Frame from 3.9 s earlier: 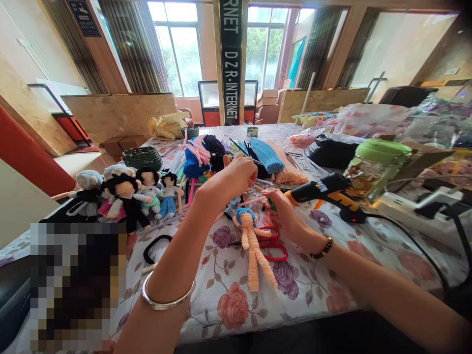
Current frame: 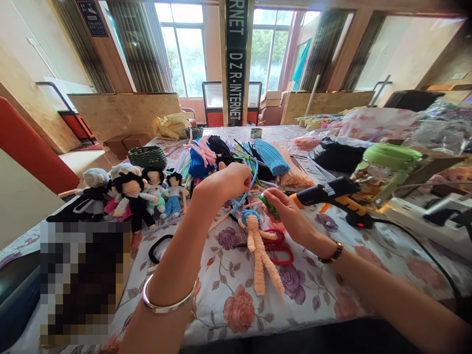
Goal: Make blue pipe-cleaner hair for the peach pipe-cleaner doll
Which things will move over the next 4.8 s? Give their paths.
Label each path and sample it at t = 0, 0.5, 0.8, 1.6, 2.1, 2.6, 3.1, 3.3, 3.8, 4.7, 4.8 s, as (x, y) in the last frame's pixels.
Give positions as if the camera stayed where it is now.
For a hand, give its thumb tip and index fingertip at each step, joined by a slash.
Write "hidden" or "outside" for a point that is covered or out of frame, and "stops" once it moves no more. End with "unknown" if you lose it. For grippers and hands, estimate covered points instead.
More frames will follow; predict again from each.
green lighter: (268, 206) (267, 203) (266, 200) (286, 220) stops
left hand: (242, 190)/(245, 193) (240, 189)/(243, 193) (240, 188)/(244, 192) (240, 188)/(243, 192) (239, 184)/(243, 188) (262, 185)/(264, 188) (271, 187)/(266, 193) (270, 188)/(265, 192) (271, 185)/(268, 191) (276, 185)/(274, 188) (277, 185)/(275, 187)
right hand: (265, 193)/(264, 200) (271, 192)/(269, 183) (271, 203)/(269, 184) (273, 202)/(275, 197) (273, 187)/(264, 184) (275, 183)/(266, 189) (276, 191)/(269, 191) (276, 189)/(269, 192) (273, 186)/(269, 193) (278, 183)/(275, 189) (279, 183)/(276, 189)

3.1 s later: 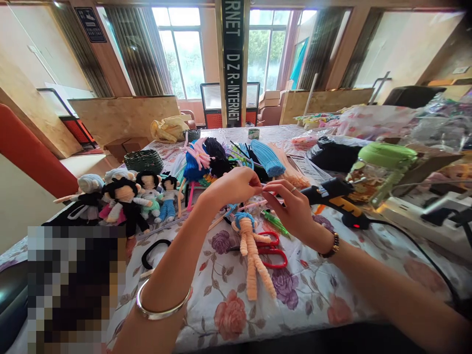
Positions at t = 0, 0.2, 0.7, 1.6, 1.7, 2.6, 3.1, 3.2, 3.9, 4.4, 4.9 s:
peach pipe-cleaner doll with blue hair: (249, 244) (249, 244) (249, 244) (249, 244) (249, 244) (249, 244) (249, 244) (249, 244) (250, 243) (251, 240) (264, 243)
short blue pipe-cleaner piece: hidden hidden (266, 185) (269, 184) (270, 183) (272, 183) (273, 183) (272, 183) hidden hidden (269, 206)
left hand: (263, 190)/(258, 196) (262, 191)/(258, 196) (263, 188)/(261, 194) (268, 188)/(267, 191) (269, 188)/(268, 190) (270, 190)/(270, 192) (272, 187)/(271, 188) (272, 188)/(270, 188) (256, 225)/(238, 215) (260, 225)/(245, 215) (287, 233)/(272, 210)
right hand: (268, 194)/(261, 194) (268, 193)/(262, 196) (265, 189)/(262, 196) (270, 186)/(268, 192) (270, 186)/(269, 192) (271, 188)/(271, 190) (275, 184)/(271, 189) (275, 184)/(271, 190) (258, 201)/(257, 207) (259, 202)/(256, 208) (274, 203)/(270, 210)

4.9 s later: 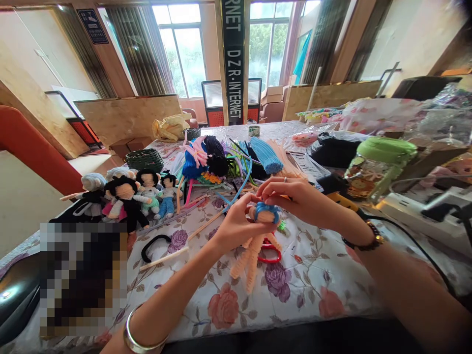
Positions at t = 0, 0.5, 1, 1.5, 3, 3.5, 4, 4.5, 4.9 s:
left hand: (279, 229)/(265, 207) (283, 232)/(268, 208) (284, 234)/(268, 209) (275, 214)/(266, 208) (271, 214)/(262, 207) (270, 214)/(260, 207) (266, 211)/(258, 206) (266, 212)/(262, 204) (266, 217)/(259, 209)
right hand: (265, 199)/(263, 207) (269, 203)/(267, 210) (269, 204)/(268, 213) (268, 202)/(263, 208) (263, 205)/(264, 211) (263, 203)/(264, 205) (264, 196)/(261, 202) (263, 200)/(262, 203) (263, 197)/(258, 195)

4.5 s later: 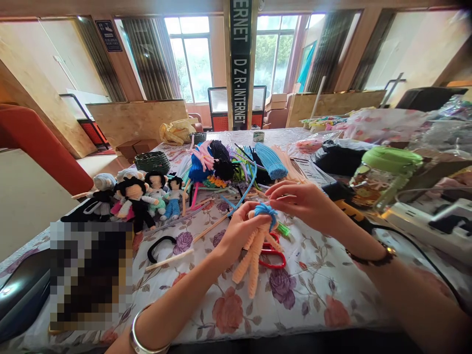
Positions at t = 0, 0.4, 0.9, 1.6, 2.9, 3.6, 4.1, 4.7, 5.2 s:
left hand: (272, 216)/(268, 209) (272, 221)/(265, 213) (262, 203)/(265, 215) (267, 207)/(268, 221) (265, 206)/(267, 220) (269, 207)/(266, 219) (265, 206)/(265, 218) (265, 206)/(266, 219) (270, 208)/(270, 215)

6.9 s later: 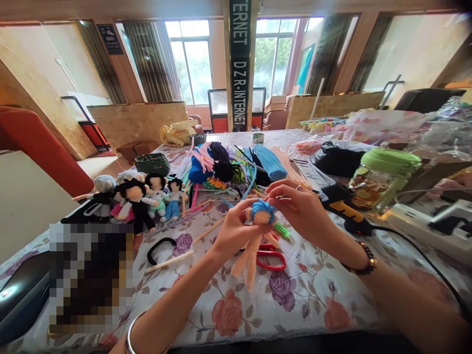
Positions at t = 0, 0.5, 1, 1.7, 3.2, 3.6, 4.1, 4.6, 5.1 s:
peach pipe-cleaner doll with blue hair: (254, 239) (253, 239) (254, 242) (253, 246) (242, 243) (238, 237) (232, 228) stops
left hand: (277, 228)/(269, 206) (276, 226)/(267, 201) (272, 218)/(267, 206) (272, 220)/(260, 214) (257, 216)/(247, 212) (246, 208)/(237, 204) (230, 199)/(223, 197) (235, 199)/(227, 195) (236, 199)/(229, 194)
right hand: (270, 198)/(269, 203) (270, 201)/(269, 207) (267, 205)/(268, 212) (265, 208)/(265, 215) (261, 223)/(245, 212) (261, 224)/(248, 204) (245, 235)/(239, 211) (241, 239)/(235, 222) (243, 237)/(241, 222)

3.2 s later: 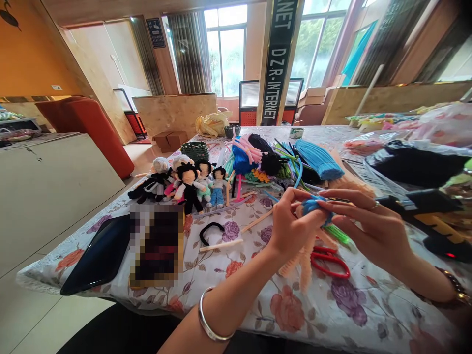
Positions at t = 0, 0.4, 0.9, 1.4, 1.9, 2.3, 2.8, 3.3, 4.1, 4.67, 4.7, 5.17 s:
peach pipe-cleaner doll with blue hair: (309, 236) (306, 229) (298, 219) (299, 221) (302, 219) (302, 219) (304, 217) (308, 210) (310, 210) (316, 204) (318, 204) (320, 235)
left hand: (332, 210)/(315, 204) (320, 200)/(305, 195) (302, 188)/(290, 184) (307, 188)/(293, 183) (310, 188)/(297, 183) (310, 189)/(297, 183) (311, 189)/(301, 179) (302, 180)/(296, 167) (305, 182)/(309, 177) (261, 164)/(256, 171) (259, 164)/(253, 172) (257, 214)/(255, 215)
right hand: (332, 219)/(320, 203) (333, 219)/(326, 195) (313, 229)/(299, 203) (309, 232)/(294, 214) (313, 230)/(302, 214) (313, 229)/(303, 213) (314, 226)/(308, 212) (317, 219)/(313, 209) (317, 222)/(312, 211) (327, 206)/(313, 201) (329, 204)/(314, 199) (335, 238)/(317, 233)

